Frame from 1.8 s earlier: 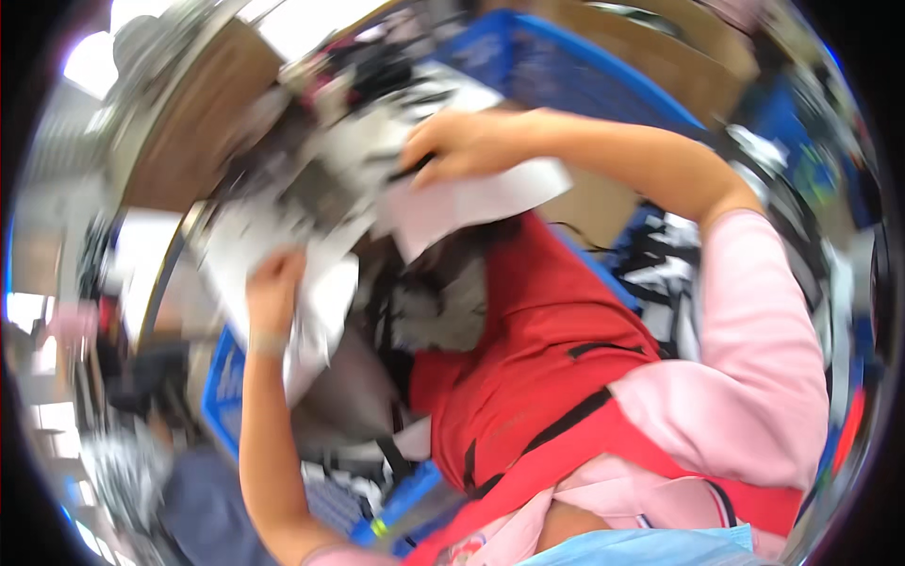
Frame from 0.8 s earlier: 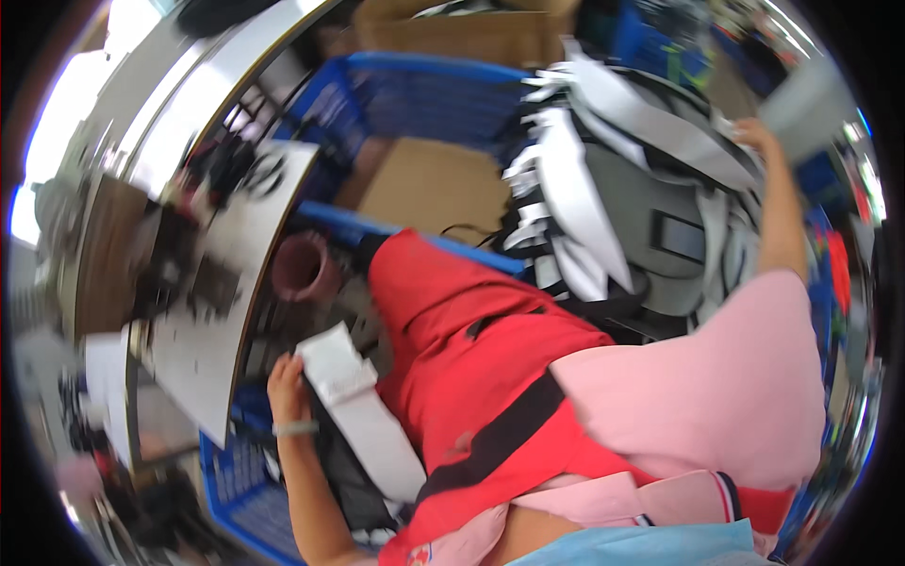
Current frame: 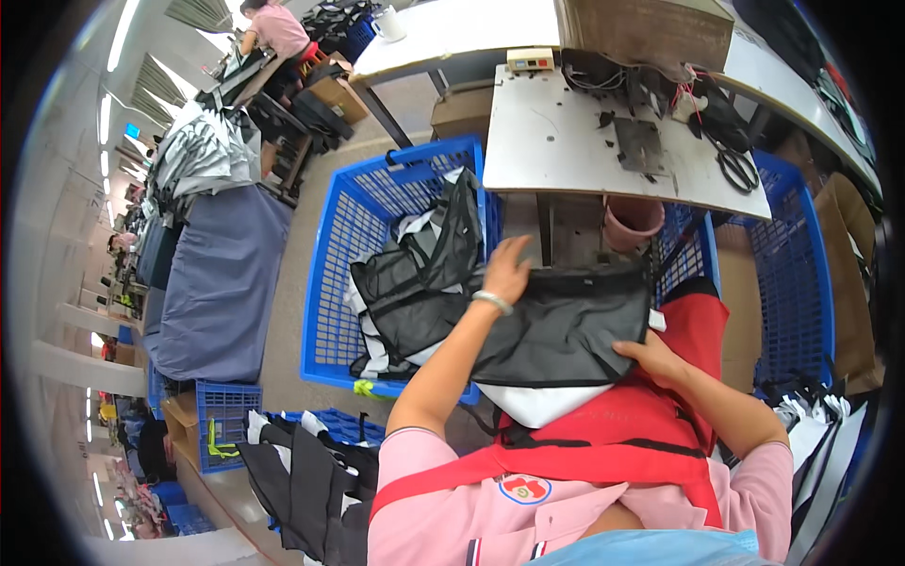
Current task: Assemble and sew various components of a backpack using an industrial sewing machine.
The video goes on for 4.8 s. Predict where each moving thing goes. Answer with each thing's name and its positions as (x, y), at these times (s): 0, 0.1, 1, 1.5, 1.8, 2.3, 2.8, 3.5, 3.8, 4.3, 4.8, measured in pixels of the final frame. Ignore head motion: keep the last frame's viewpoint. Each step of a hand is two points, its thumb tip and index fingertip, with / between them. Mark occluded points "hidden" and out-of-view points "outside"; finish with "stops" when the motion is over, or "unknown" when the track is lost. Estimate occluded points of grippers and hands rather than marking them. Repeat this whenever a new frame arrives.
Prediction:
gray and white backpack panel with black mesh: (563, 337) (558, 334) (558, 329) (554, 331) (572, 319) (607, 308) (716, 373) (712, 276) (698, 224) (692, 212) (684, 207)
gray and white backpack panel with black mesh: (445, 248) (445, 248) (449, 241) (439, 248) (441, 255) (459, 282) (586, 404) (647, 247) (642, 194) (620, 176) (615, 179)
left hand: (533, 260)/(525, 242) (496, 285)/(488, 271) (453, 253)/(453, 248) (466, 277)/(476, 266) (475, 288)/(488, 278) (560, 307)/(552, 302) (672, 394)/(645, 364) (660, 210)/(658, 206) (650, 157)/(647, 159) (640, 130)/(637, 132) (634, 117)/(633, 117)
right hand: (616, 343)/(609, 328) (622, 348)/(615, 336) (628, 347)/(623, 340) (623, 348)/(617, 338) (641, 301)/(632, 293) (621, 322)/(616, 286) (691, 372)/(710, 328) (707, 234)/(701, 210) (688, 176)/(683, 166) (673, 144)/(668, 139) (670, 131)/(668, 122)

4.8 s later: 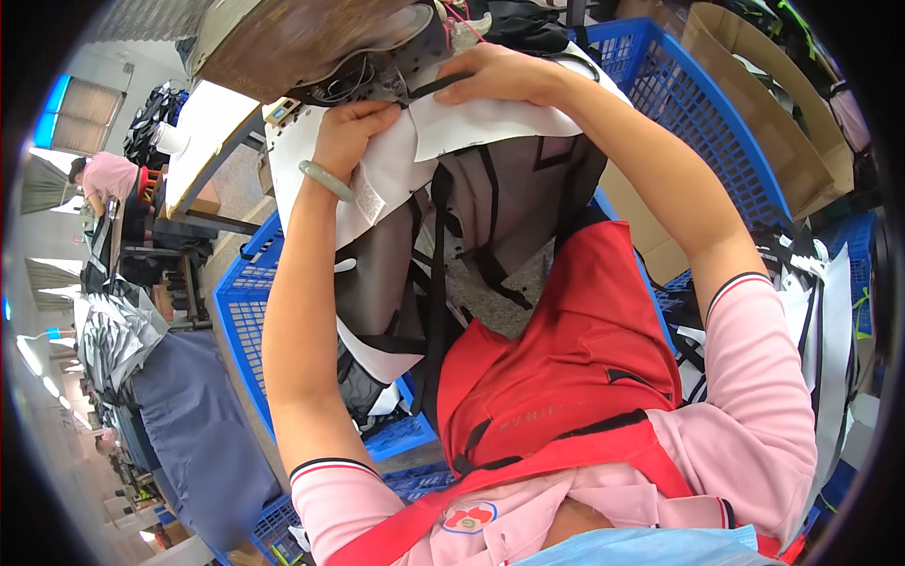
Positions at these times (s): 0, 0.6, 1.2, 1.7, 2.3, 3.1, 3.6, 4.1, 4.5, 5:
gray and white backpack panel with black mesh: (509, 170) (558, 269) (608, 251) (574, 309) (558, 344) (533, 209) (522, 184) (515, 172) (578, 206) (833, 335)
gray and white backpack panel with black mesh: (382, 233) (425, 365) (494, 321) (483, 383) (508, 284) (504, 247) (501, 220) (495, 207) (555, 229) (820, 321)
gray and white backpack panel with black mesh: hidden hidden (320, 346) (309, 432) (376, 401) (399, 242) (391, 230) (380, 222) (378, 234) (449, 313)
left hand: (393, 111)/(397, 107) (474, 230)/(476, 238) (385, 344)/(384, 338) (405, 390)/(397, 380) (504, 371)/(486, 361) (409, 140)/(415, 137) (404, 119)/(408, 116) (397, 106)/(401, 101) (363, 149)/(370, 140) (452, 255)/(458, 253)
right hand: (443, 97)/(442, 81) (488, 329)/(449, 318) (583, 211)/(570, 202) (558, 320)/(557, 296) (550, 355)/(542, 347) (477, 160)/(488, 149) (458, 133)/(468, 123) (445, 116)/(459, 114) (541, 161)/(538, 147) unknown

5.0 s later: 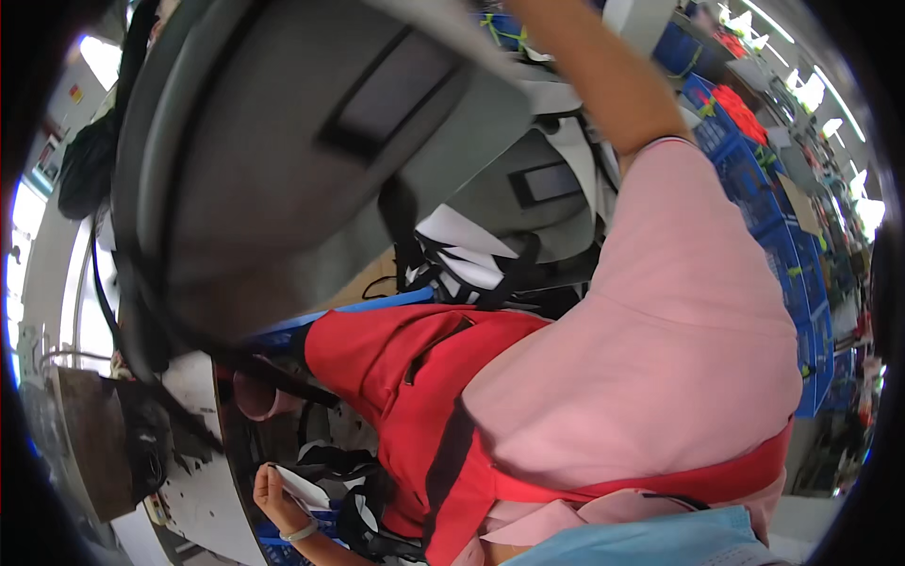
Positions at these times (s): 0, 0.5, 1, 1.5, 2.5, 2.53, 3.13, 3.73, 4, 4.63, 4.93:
gray and white backpack panel with black mesh: (325, 156) (637, 158) (615, 154) hidden hidden hidden hidden hidden hidden hidden hidden
gray and white backpack panel with black mesh: (304, 184) (634, 179) (616, 176) hidden hidden hidden hidden hidden hidden hidden hidden
gray and white backpack panel with black mesh: (318, 488) (320, 471) (339, 453) (321, 442) (328, 480) (327, 487) (250, 452) (230, 410) (236, 405) stops
gray and white backpack panel with black mesh: hidden hidden hidden hidden (371, 554) (372, 551) (303, 555) (264, 503) (267, 494) (262, 494) (258, 494)
left hand: (272, 468)/(273, 463) (267, 429)/(270, 425) (302, 420)/(299, 416) (375, 395)/(373, 389) (336, 555)/(326, 551) (334, 547)/(323, 543) (230, 517)/(229, 510) (179, 463)/(179, 457) (180, 452)/(181, 448) (172, 451)/(173, 448) (172, 452)/(172, 448)
right hand: outside (684, 97)/(688, 94) (614, 128)/(617, 121) (293, 329)/(288, 311) (303, 421)/(289, 428) (304, 440)/(289, 450) (230, 477)/(216, 466) (174, 438)/(174, 425) (174, 428)/(177, 416) (170, 432)/(167, 412) (167, 432)/(161, 409)

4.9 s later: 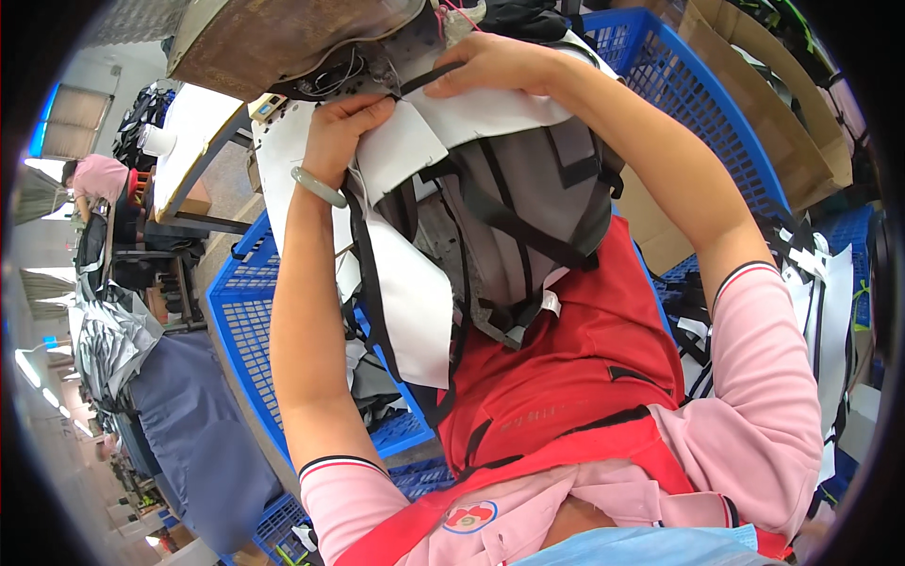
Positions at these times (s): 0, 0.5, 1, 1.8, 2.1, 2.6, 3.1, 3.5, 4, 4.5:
gray and white backpack panel with black mesh: (523, 184) (552, 155) (529, 273) (572, 290) (580, 225) (579, 430) (555, 286) (542, 196) (534, 168) (526, 156)
gray and white backpack panel with black mesh: (403, 248) (394, 256) (440, 351) (483, 328) (458, 333) (505, 376) (491, 298) (496, 255) (500, 222) (498, 201)
gray and white backpack panel with black mesh: hidden hidden hidden (335, 320) (344, 395) (426, 494) (394, 365) (401, 319) (409, 285) (409, 276)
left hand: (388, 107)/(390, 102) (358, 136)/(365, 127) (391, 188)/(403, 178) (380, 343)/(386, 323) (330, 378)/(339, 389) (463, 394)/(427, 428) (414, 259)/(423, 236) (383, 163)/(392, 150) (387, 126)/(393, 118) (351, 114)/(363, 108)
right hand: (430, 98)/(439, 69) (498, 55)/(492, 37) (530, 356)/(526, 355) (569, 292)/(552, 282) (582, 224)/(584, 210) (574, 391)/(570, 383) (537, 255)/(534, 228) (493, 156)/(493, 128) (473, 110)/(485, 99) (464, 83)/(474, 75)

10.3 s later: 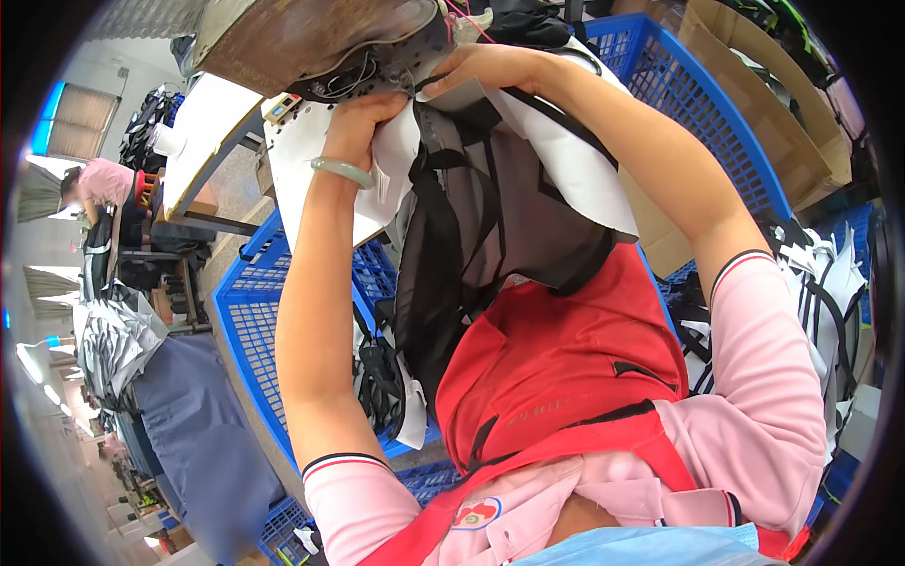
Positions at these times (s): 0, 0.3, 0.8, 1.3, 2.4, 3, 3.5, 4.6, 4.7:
gray and white backpack panel with black mesh: (530, 184) (563, 207) (563, 303) (542, 307) (560, 293) (563, 296) (564, 302) (555, 359) (565, 372)
gray and white backpack panel with black mesh: (389, 191) (432, 276) (461, 353) (366, 339) (260, 402) (298, 449) (380, 455) (394, 486) (424, 530)
left hand: (398, 99)/(402, 95) (476, 203)/(482, 194) (384, 332)/(381, 324) (380, 339)/(370, 344) (183, 352)/(177, 344) (235, 388)/(234, 406) (340, 431)/(341, 429) (386, 451)/(397, 424) (404, 497)/(418, 462)
right hand: (427, 94)/(428, 87) (503, 132)/(498, 117) (559, 373)/(554, 356) (554, 357)/(551, 342) (554, 341)/(549, 329) (555, 341)/(550, 331) (553, 347)/(548, 335) (533, 390)/(526, 387) (524, 423)/(520, 422)

